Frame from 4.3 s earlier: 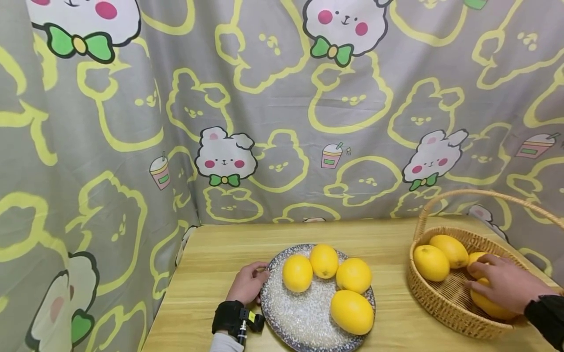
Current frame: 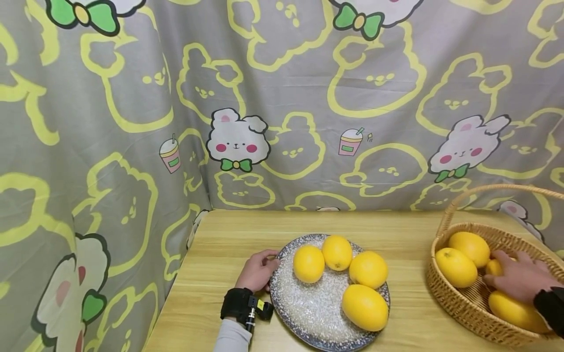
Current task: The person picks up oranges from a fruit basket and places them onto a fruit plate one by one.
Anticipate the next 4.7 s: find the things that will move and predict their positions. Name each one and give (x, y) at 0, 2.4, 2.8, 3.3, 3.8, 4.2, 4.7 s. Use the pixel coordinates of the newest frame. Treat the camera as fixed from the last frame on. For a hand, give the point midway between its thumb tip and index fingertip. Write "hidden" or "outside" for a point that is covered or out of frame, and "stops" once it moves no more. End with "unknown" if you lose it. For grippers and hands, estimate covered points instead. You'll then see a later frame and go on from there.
yellow-orange citrus fruit: (501, 272) (501, 272) (501, 272) (500, 269) (500, 264) (497, 259) (484, 257)
right hand: (498, 268) (497, 266) (497, 265) (500, 262) (497, 253) (493, 245) (477, 245)

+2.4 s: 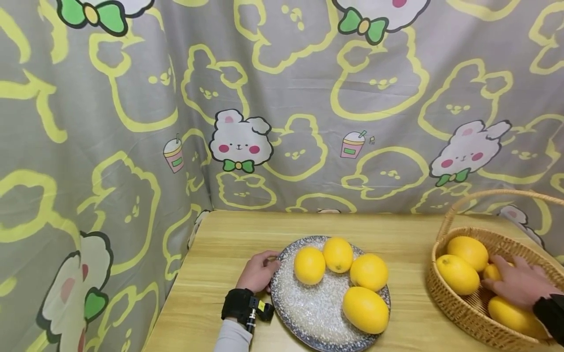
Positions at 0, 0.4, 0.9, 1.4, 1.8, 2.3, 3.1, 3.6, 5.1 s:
yellow-orange citrus fruit: (499, 276) (499, 276) (500, 273) (500, 268) (497, 263) (485, 261) (467, 258) (431, 255) (366, 274)
right hand: (496, 270) (497, 269) (500, 266) (497, 257) (493, 249) (478, 249) (456, 249) (422, 249) (361, 268)

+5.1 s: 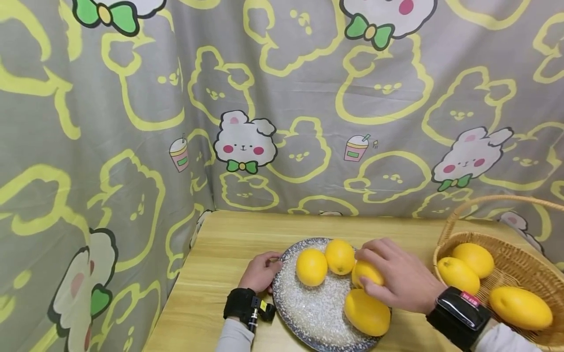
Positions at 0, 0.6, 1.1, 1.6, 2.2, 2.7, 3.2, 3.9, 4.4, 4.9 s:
yellow-orange citrus fruit: (369, 277) (346, 276) (335, 276) (330, 279) (327, 282) stops
right hand: (364, 270) (339, 278) (328, 278) (322, 277) (317, 285) (320, 284) (353, 264) (419, 266) (445, 264) (460, 271)

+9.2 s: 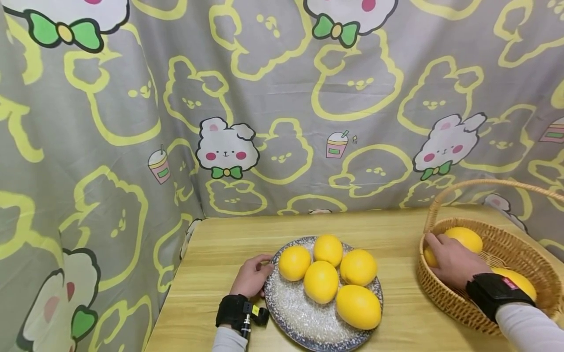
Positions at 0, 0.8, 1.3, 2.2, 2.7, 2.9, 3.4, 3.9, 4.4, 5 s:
yellow-orange citrus fruit: (440, 255) (440, 256) (438, 256) (448, 256) (439, 254) (434, 256) (423, 259) (399, 264) (374, 275) (348, 294)
right hand: (432, 255) (432, 255) (430, 254) (436, 257) (428, 258) (423, 261) (412, 264) (389, 269) (364, 282) (338, 302)

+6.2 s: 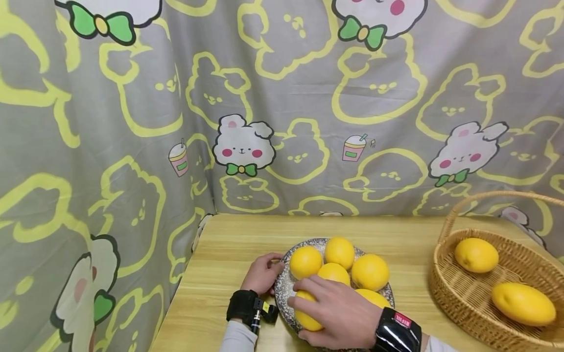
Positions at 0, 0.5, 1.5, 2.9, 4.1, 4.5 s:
yellow-orange citrus fruit: (311, 310) (304, 305) (294, 300) (293, 296) (298, 300) (298, 300)
right hand: (299, 322) (294, 320) (291, 316) (288, 309) (325, 286) (359, 275)

